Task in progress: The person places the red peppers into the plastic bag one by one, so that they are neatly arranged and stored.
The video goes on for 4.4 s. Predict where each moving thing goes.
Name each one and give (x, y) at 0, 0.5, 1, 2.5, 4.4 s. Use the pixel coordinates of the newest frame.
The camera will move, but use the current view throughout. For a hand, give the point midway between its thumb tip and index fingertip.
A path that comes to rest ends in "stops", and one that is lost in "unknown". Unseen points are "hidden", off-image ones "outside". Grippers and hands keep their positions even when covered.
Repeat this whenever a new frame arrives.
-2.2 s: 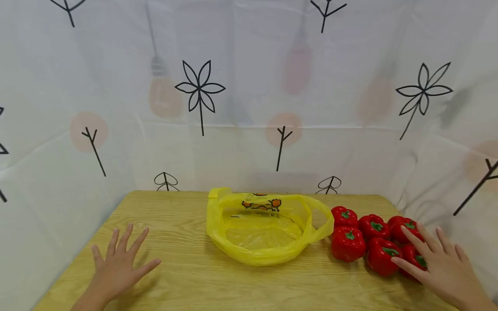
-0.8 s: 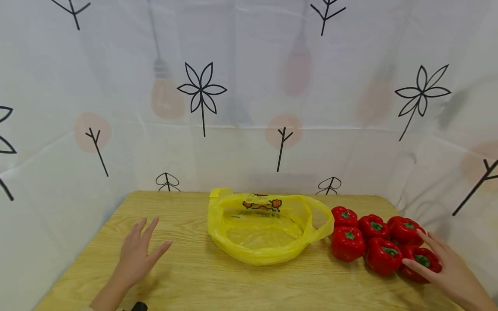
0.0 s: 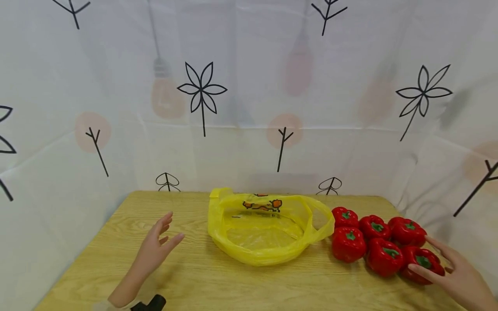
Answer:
red bell pepper: (421, 263) (421, 263) (421, 263) (422, 264) (430, 256)
left hand: (184, 223) (195, 222) (205, 222) (217, 220) (221, 222)
right hand: (430, 249) (432, 251) (434, 253) (435, 262) (449, 253)

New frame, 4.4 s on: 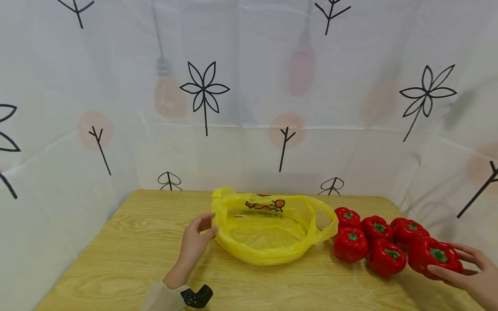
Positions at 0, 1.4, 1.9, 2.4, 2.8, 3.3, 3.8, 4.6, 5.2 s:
red bell pepper: (433, 257) (408, 238) (396, 234) (384, 230) (373, 226) (357, 221) (344, 219) (325, 214) (312, 211)
right hand: (452, 254) (425, 232) (412, 226) (398, 225) (387, 221) (371, 218) (358, 214) (337, 209) (323, 206)

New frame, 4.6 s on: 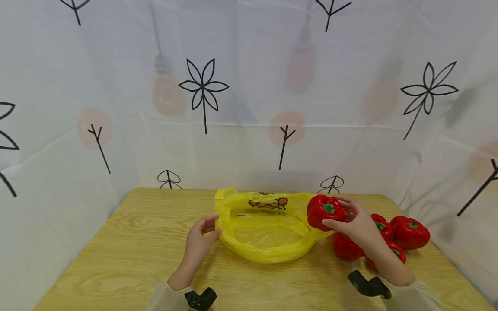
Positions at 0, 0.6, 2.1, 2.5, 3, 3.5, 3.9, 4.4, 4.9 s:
red bell pepper: (325, 213) (312, 209) (278, 199) (266, 197) (255, 201) (247, 207) (246, 213) stops
right hand: (337, 207) (322, 204) (286, 195) (274, 194) (263, 198) (253, 204) (251, 210) (253, 211) (256, 206)

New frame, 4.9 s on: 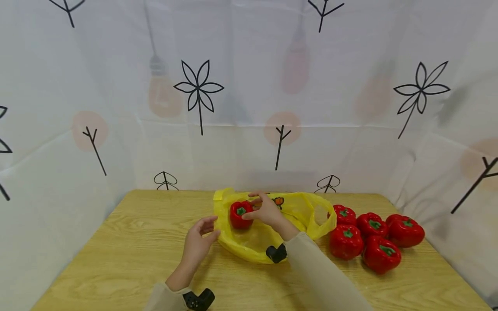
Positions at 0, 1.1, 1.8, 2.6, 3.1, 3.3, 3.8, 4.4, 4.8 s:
right hand: (252, 206) (255, 214) (266, 218) (291, 217) (307, 219) (312, 219) (325, 221) (346, 224) (358, 226)

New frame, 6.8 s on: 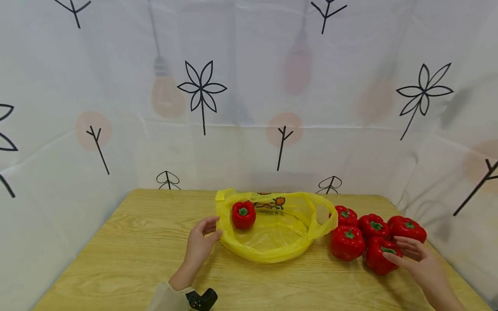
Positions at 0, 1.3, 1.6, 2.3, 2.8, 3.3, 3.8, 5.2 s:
red bell pepper: (382, 256) (385, 256) (385, 256) (394, 247) (391, 241) (386, 237) (374, 235) (340, 225)
right hand: (396, 244) (395, 250) (397, 251) (402, 237) (402, 232) (395, 229) (383, 227) (348, 219)

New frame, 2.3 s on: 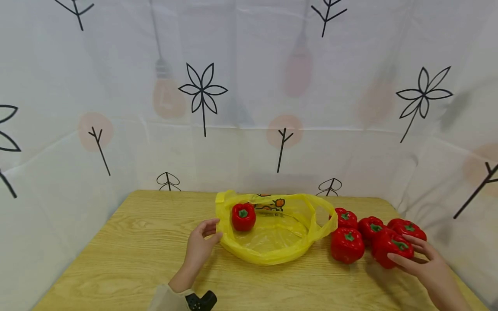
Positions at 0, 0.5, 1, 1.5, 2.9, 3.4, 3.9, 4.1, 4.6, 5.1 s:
red bell pepper: (392, 248) (390, 243) (384, 239) (372, 236) (336, 226) (323, 225) (312, 221) (308, 217) (293, 207) (278, 205)
right hand: (402, 239) (402, 234) (395, 231) (383, 229) (348, 221) (335, 219) (323, 217) (318, 214) (303, 204) (287, 202)

